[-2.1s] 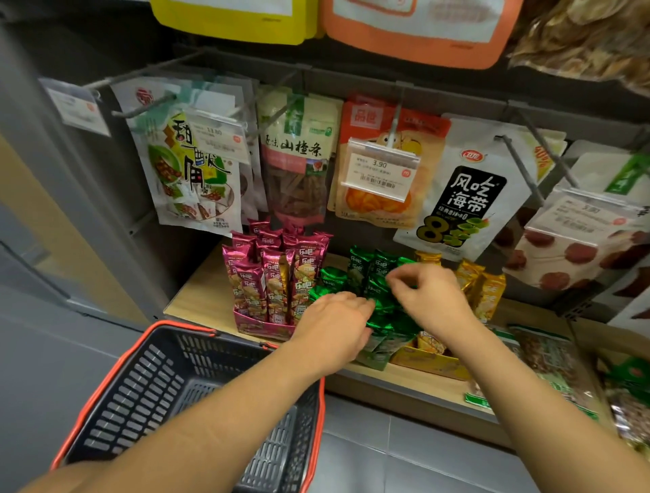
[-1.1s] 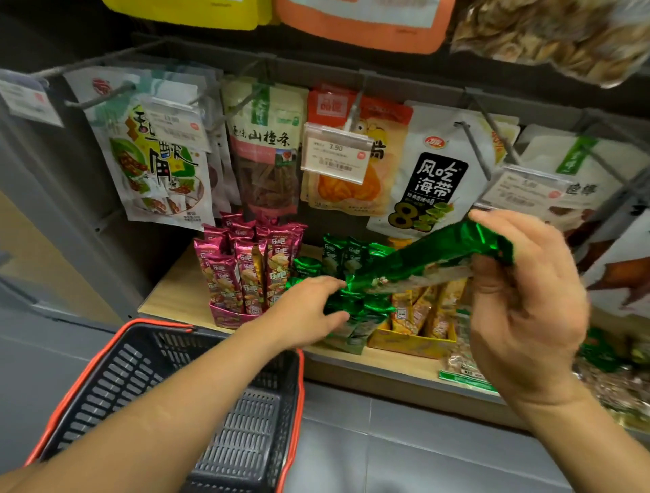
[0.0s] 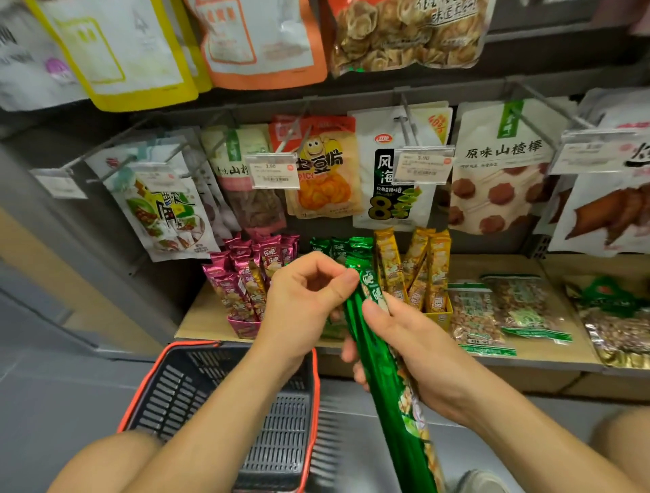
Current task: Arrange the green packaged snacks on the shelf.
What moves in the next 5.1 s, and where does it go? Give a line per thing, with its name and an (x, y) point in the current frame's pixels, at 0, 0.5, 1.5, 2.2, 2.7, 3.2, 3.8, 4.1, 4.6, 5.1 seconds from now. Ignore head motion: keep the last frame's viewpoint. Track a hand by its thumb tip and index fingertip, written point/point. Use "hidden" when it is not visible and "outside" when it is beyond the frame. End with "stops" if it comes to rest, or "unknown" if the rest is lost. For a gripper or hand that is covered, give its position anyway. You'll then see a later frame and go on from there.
long green snack packet: (394, 381) (401, 378) (377, 315) (335, 310) (354, 297) (417, 290) (378, 302) (368, 287) (336, 227) (336, 247)
left hand: (358, 277)/(353, 286) (345, 280)/(345, 280) (337, 272)/(341, 264) (282, 244)/(295, 238) (393, 325)/(387, 303) (378, 370)/(377, 340) (314, 360)/(320, 302) (303, 318)/(309, 287) (347, 301)/(345, 261) (348, 303)/(340, 266)
right hand: (362, 305)/(338, 303) (342, 320)/(342, 293) (352, 329)/(361, 283) (347, 335)/(346, 330) (385, 280)/(374, 267) (423, 264)/(415, 263) (437, 263)/(434, 251) (421, 260)/(419, 231) (368, 226)/(352, 191) (340, 246)/(327, 224)

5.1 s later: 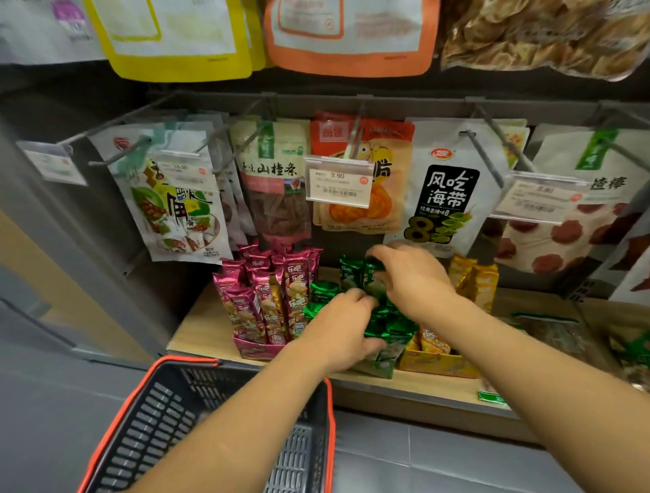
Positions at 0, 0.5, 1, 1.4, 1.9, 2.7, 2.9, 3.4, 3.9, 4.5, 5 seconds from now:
long green snack packet: hidden hidden (379, 269) (399, 261) (459, 416) (485, 438) (479, 437) (444, 377) (415, 356) (458, 396) (512, 347)
left hand: (386, 342)/(376, 294) (398, 334)/(379, 286) (371, 315)/(375, 294) (364, 300)/(371, 292) (488, 398)/(510, 366) (403, 308)/(409, 289) (395, 309)/(404, 295) (368, 284)/(386, 284) (360, 272)/(366, 281) (482, 424)/(458, 396) (438, 407)/(434, 351)
right hand: (380, 272)/(367, 244) (383, 265)/(371, 265) (389, 256)/(384, 253) (442, 238)/(430, 230) (547, 308)/(537, 303) (469, 373)/(440, 415) (462, 384)/(439, 413) (431, 424)/(447, 384) (447, 417)/(437, 388) (472, 352)/(452, 326) (552, 303)/(567, 302)

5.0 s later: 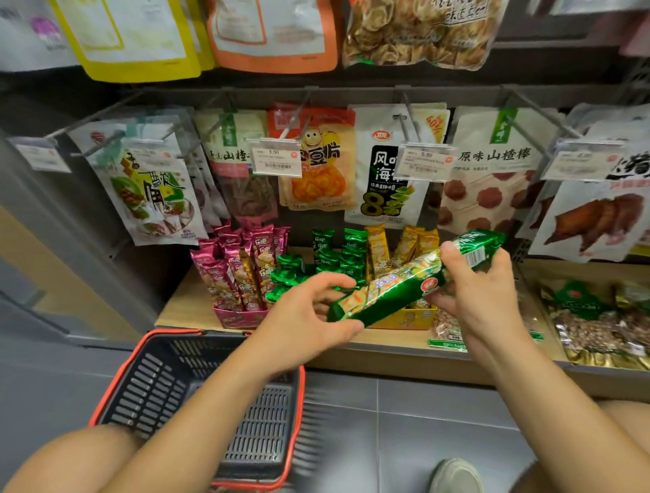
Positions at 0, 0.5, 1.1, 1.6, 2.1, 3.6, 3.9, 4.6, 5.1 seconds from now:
long green snack packet: (416, 278) (408, 269) (384, 269) (355, 278) (353, 256) hidden hidden hidden hidden
left hand: (361, 325)/(359, 285) (321, 285)/(325, 270) (288, 277)/(302, 273) (265, 261)/(277, 263) (274, 282)/(289, 254) (308, 255)/(319, 239) (301, 251)/(315, 242) (306, 240)/(311, 235) (298, 233)/(309, 219)
right hand: (446, 244)/(461, 244) (442, 251)/(453, 246) (434, 252)/(439, 242) (413, 249)/(398, 256) (377, 252)/(387, 219) (312, 243)/(331, 254) (327, 252)/(328, 237) (319, 270)/(318, 254) (309, 266)/(322, 233)

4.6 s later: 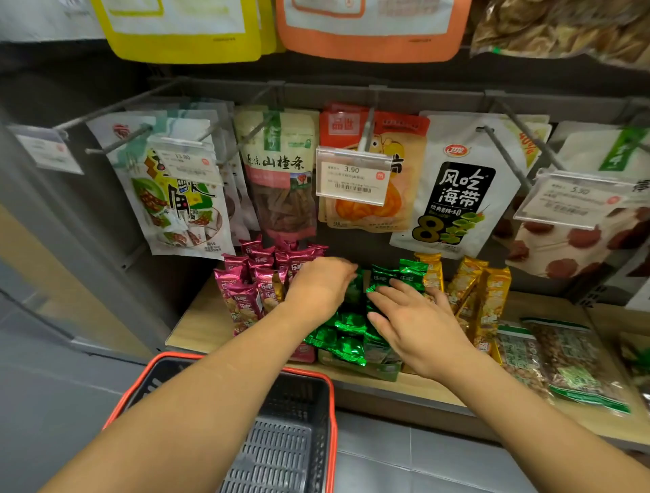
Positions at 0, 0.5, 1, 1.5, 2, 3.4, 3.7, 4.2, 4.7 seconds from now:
long green snack packet: (353, 288) (392, 298) (454, 420) (448, 455) (442, 419) (406, 370) (415, 387) (520, 360) (483, 342)
left hand: (352, 269)/(357, 262) (372, 281)/(383, 261) (334, 273)/(344, 248) (331, 268)/(342, 293) (360, 293)/(374, 291) (392, 313)/(379, 300) (432, 364)/(426, 343) (484, 452)/(449, 391) (387, 403)/(389, 342)
right hand: (370, 311)/(366, 288) (362, 308)/(377, 266) (452, 435)/(408, 382) (442, 419)/(419, 450) (439, 489)/(447, 426) (437, 436)/(412, 396) (470, 390)/(431, 321) (554, 314)/(551, 301) (543, 324)/(552, 312)

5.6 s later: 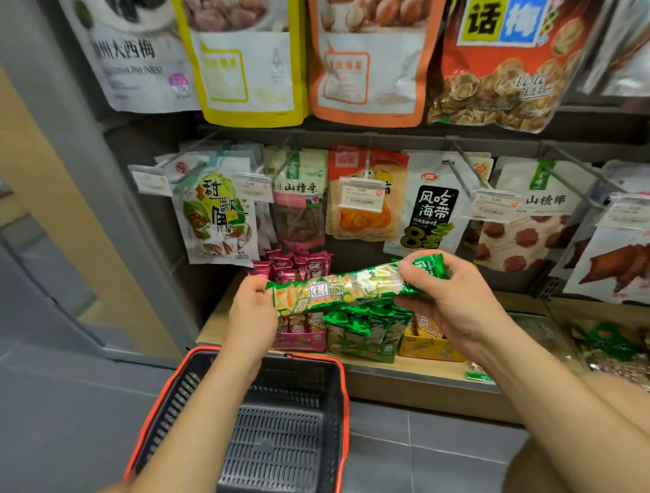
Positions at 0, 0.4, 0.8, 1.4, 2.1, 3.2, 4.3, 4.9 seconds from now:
long green snack packet: (355, 286) (395, 269) (388, 255) (363, 262) (366, 267) hidden hidden hidden
long green snack packet: hidden hidden hidden hidden hidden hidden (360, 280) (333, 285)
left hand: (263, 289)/(279, 288) (324, 296)/(332, 280) (332, 283)/(333, 274) (346, 289)/(343, 284) (340, 274)/(335, 278) (354, 300)/(361, 282) (296, 209)/(306, 203) (272, 231)/(283, 236)
right hand: (398, 265)/(401, 262) (435, 248)/(431, 237) (408, 253)/(398, 220) (365, 250)/(358, 231) (367, 256)/(365, 244) (377, 281)/(374, 277) (379, 273)/(357, 330) (353, 297)/(354, 316)

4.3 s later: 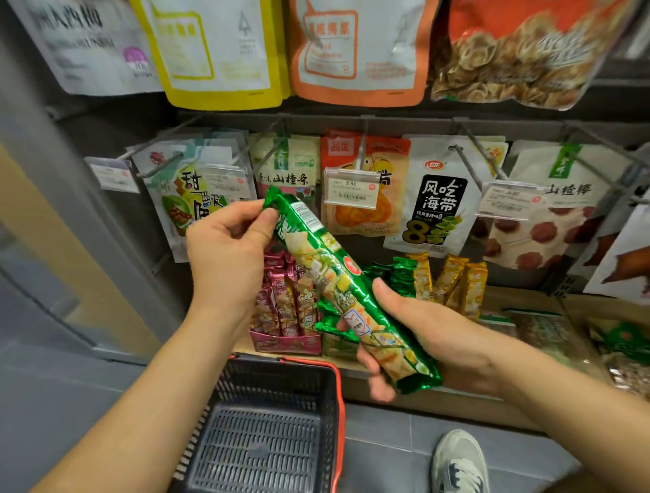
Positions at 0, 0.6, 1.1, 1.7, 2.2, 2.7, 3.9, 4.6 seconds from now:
long green snack packet: (347, 293) (316, 297) (305, 311) (327, 326) (386, 282) (363, 270) (358, 274) (373, 262)
left hand: (272, 208)/(281, 201) (246, 233)/(257, 239) (294, 251)/(291, 250) (351, 325)/(346, 318) (354, 321)/(341, 318) (281, 258)/(295, 261) (302, 289)/(296, 284) (350, 347)/(350, 300)
right hand: (368, 286)/(346, 347) (337, 315)/(341, 333) (318, 317)/(315, 346) (337, 265)/(324, 258) (409, 247)/(406, 248) (410, 245)/(412, 247) (412, 248)/(403, 252) (385, 251)/(377, 218)

